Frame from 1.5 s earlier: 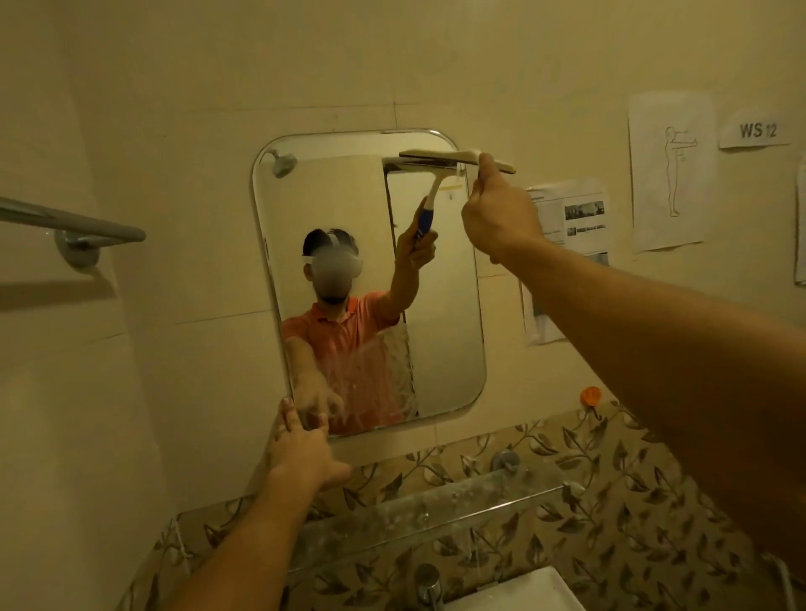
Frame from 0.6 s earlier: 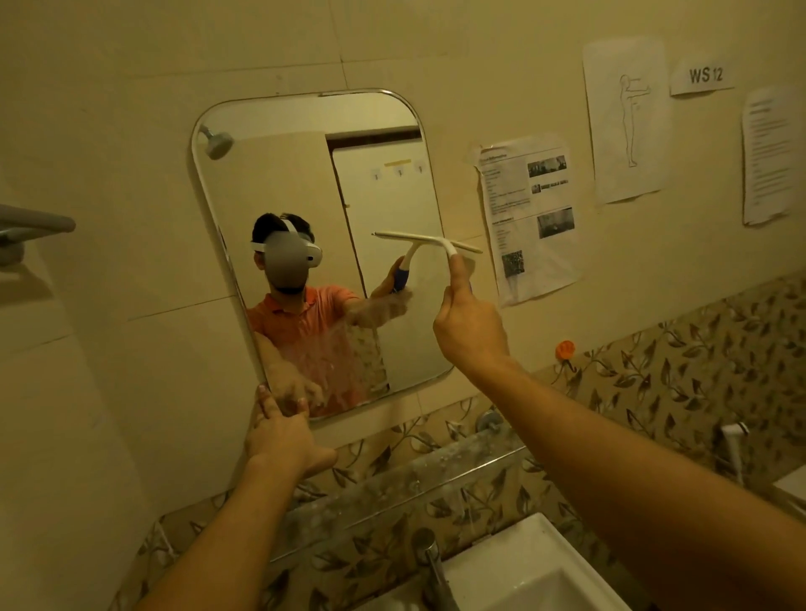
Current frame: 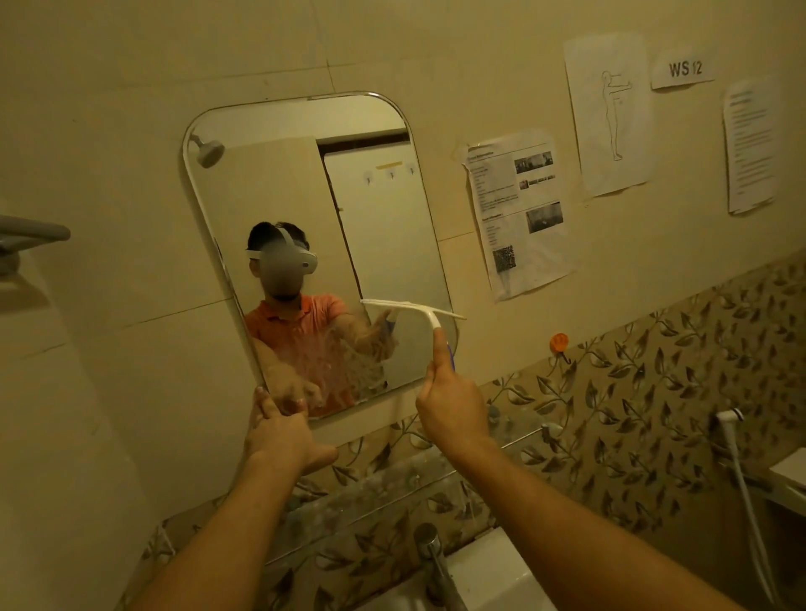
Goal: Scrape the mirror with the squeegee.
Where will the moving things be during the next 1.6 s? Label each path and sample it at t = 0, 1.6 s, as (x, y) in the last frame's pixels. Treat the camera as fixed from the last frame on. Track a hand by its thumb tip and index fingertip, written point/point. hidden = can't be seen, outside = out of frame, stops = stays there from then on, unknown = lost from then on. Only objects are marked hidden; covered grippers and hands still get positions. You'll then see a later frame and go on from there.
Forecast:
white squeegee with blue grip: (433, 321) (395, 326)
left hand: (335, 448)/(299, 400) (271, 290)/(256, 223)
right hand: (430, 368)/(443, 322) (399, 382)/(409, 329)

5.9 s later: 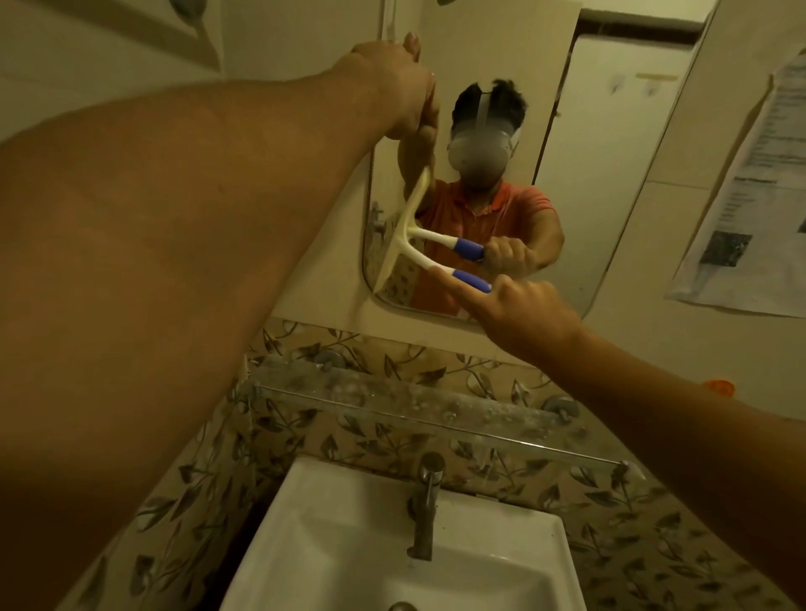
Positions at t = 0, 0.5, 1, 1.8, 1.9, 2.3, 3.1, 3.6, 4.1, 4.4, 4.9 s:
white squeegee with blue grip: hidden (514, 313) (540, 237) (535, 274) (532, 284) (539, 296) (594, 260) (536, 343) (603, 267) (551, 311) (504, 331)

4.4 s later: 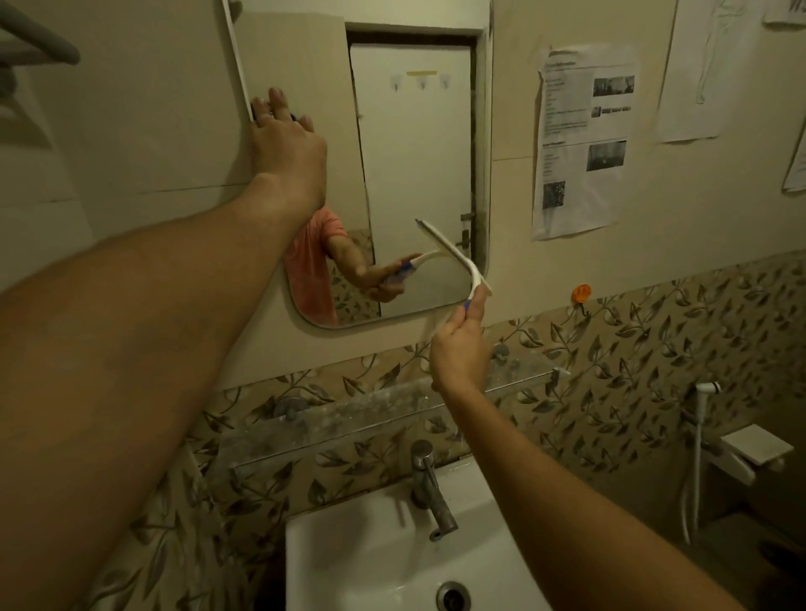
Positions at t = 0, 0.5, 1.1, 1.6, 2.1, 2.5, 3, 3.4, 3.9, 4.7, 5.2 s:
white squeegee with blue grip: (476, 278) (450, 307) (412, 238) (443, 310) (480, 327) (467, 117) outside outside (327, 2) outside (376, 118)
left hand: (308, 193)/(294, 107) (315, 172)/(295, 106) (315, 185)/(296, 109) (316, 192)/(289, 116) (316, 180)/(297, 113) (311, 163)/(285, 96) (321, 217)/(265, 138) (330, 235)/(292, 165) (342, 235)/(291, 178) (339, 238)/(290, 182) (340, 236)/(298, 186)
right hand: (459, 307)/(484, 282) (443, 345)/(459, 309) (430, 303)/(432, 247) (460, 375)/(468, 325) (491, 384)/(499, 336) (468, 179)/(480, 118) outside outside (361, 85)/outside (333, 57)/outside (425, 197)/(404, 118)

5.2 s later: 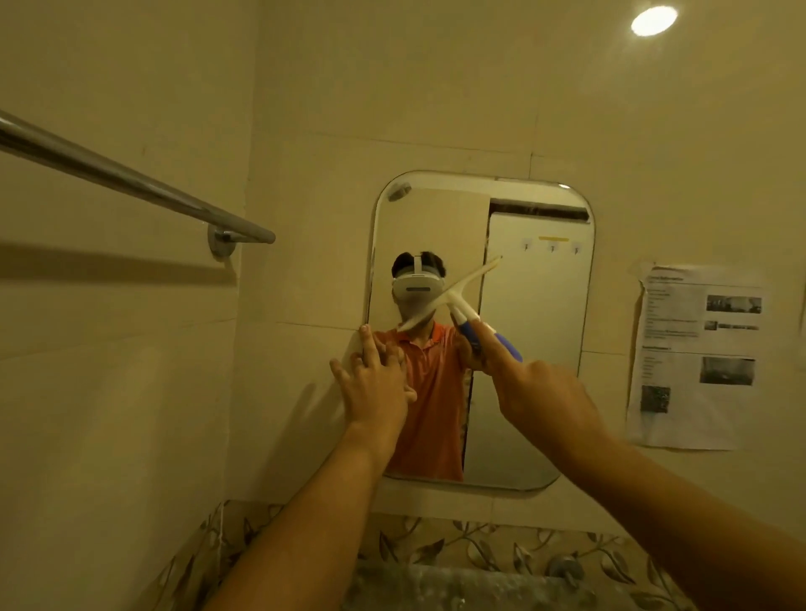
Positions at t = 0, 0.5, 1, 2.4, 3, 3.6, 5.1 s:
white squeegee with blue grip: (463, 309) (410, 195) (479, 291) (555, 188) (534, 306) (581, 216) (552, 338)
right hand: (498, 380)/(485, 318) (431, 254)/(424, 196) (502, 365)/(504, 306) (545, 232)/(570, 181) (513, 357)/(549, 313) (558, 252)/(596, 215) (522, 380)/(565, 348)

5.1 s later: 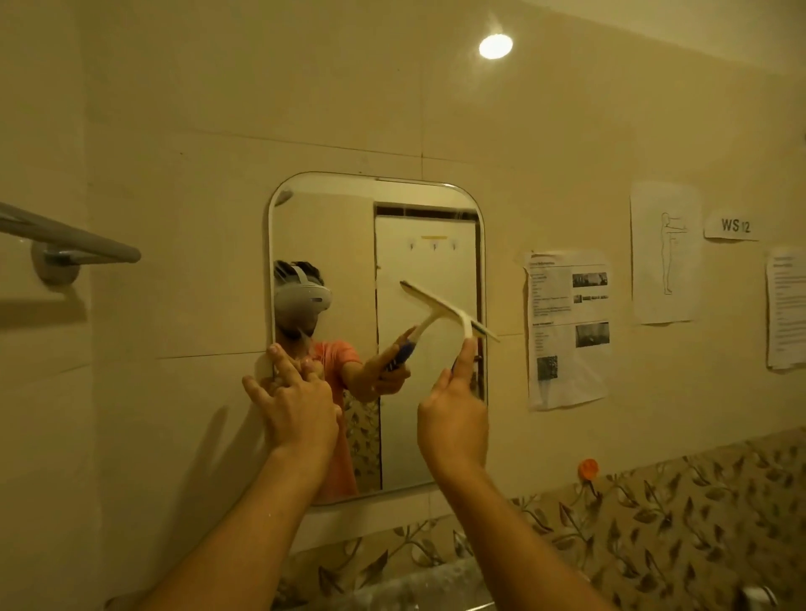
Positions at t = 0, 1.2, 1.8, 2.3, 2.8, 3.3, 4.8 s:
white squeegee with blue grip: (467, 328) (437, 277) (429, 355) (366, 176) (376, 303) (376, 380) (326, 375)
left hand: (337, 403)/(300, 350) (337, 404)/(300, 351) (338, 405)/(300, 350) (339, 408)/(300, 354) (333, 414)/(305, 357) (324, 431)/(298, 395) (318, 443)/(301, 409)
right hand: (445, 372)/(480, 335) (418, 328)/(450, 279) (414, 405)/(443, 354) (369, 234)/(375, 166) (374, 376)/(389, 305) (370, 455)/(394, 384) (320, 445)/(337, 373)

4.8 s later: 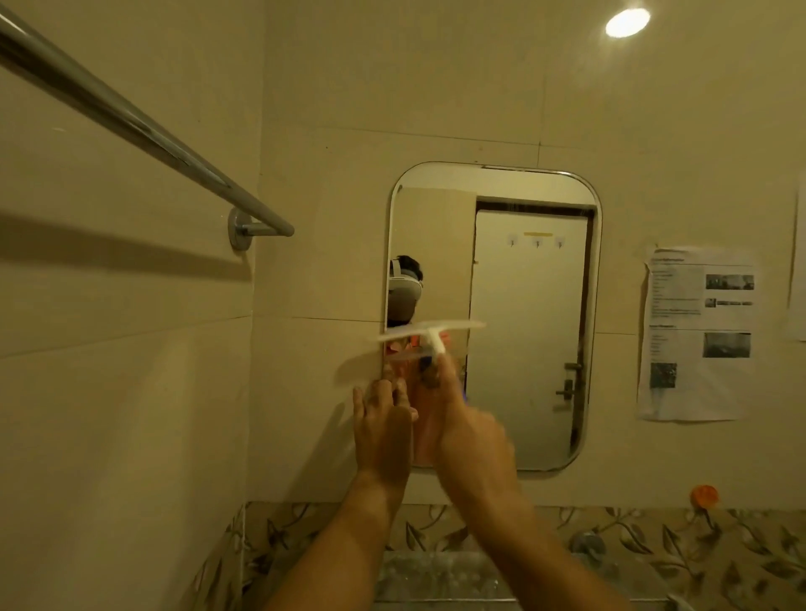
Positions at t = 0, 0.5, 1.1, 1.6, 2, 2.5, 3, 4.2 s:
white squeegee with blue grip: (437, 344) (452, 191) (451, 385) (440, 367) (432, 384) (475, 467) (418, 398) (537, 311)
left hand: (417, 409)/(403, 377) (405, 428)/(396, 393) (384, 344)/(385, 312) (397, 288)/(422, 241) (396, 292)/(417, 249) (393, 292)/(413, 254) (399, 293)/(411, 257) (400, 293)/(410, 267)
right hand: (426, 405)/(447, 343) (450, 260)/(461, 188) (463, 476)/(466, 401) (466, 439)/(457, 369) (471, 461)/(452, 391) (519, 555)/(504, 483) (459, 461)/(434, 403) (542, 370)/(556, 317)

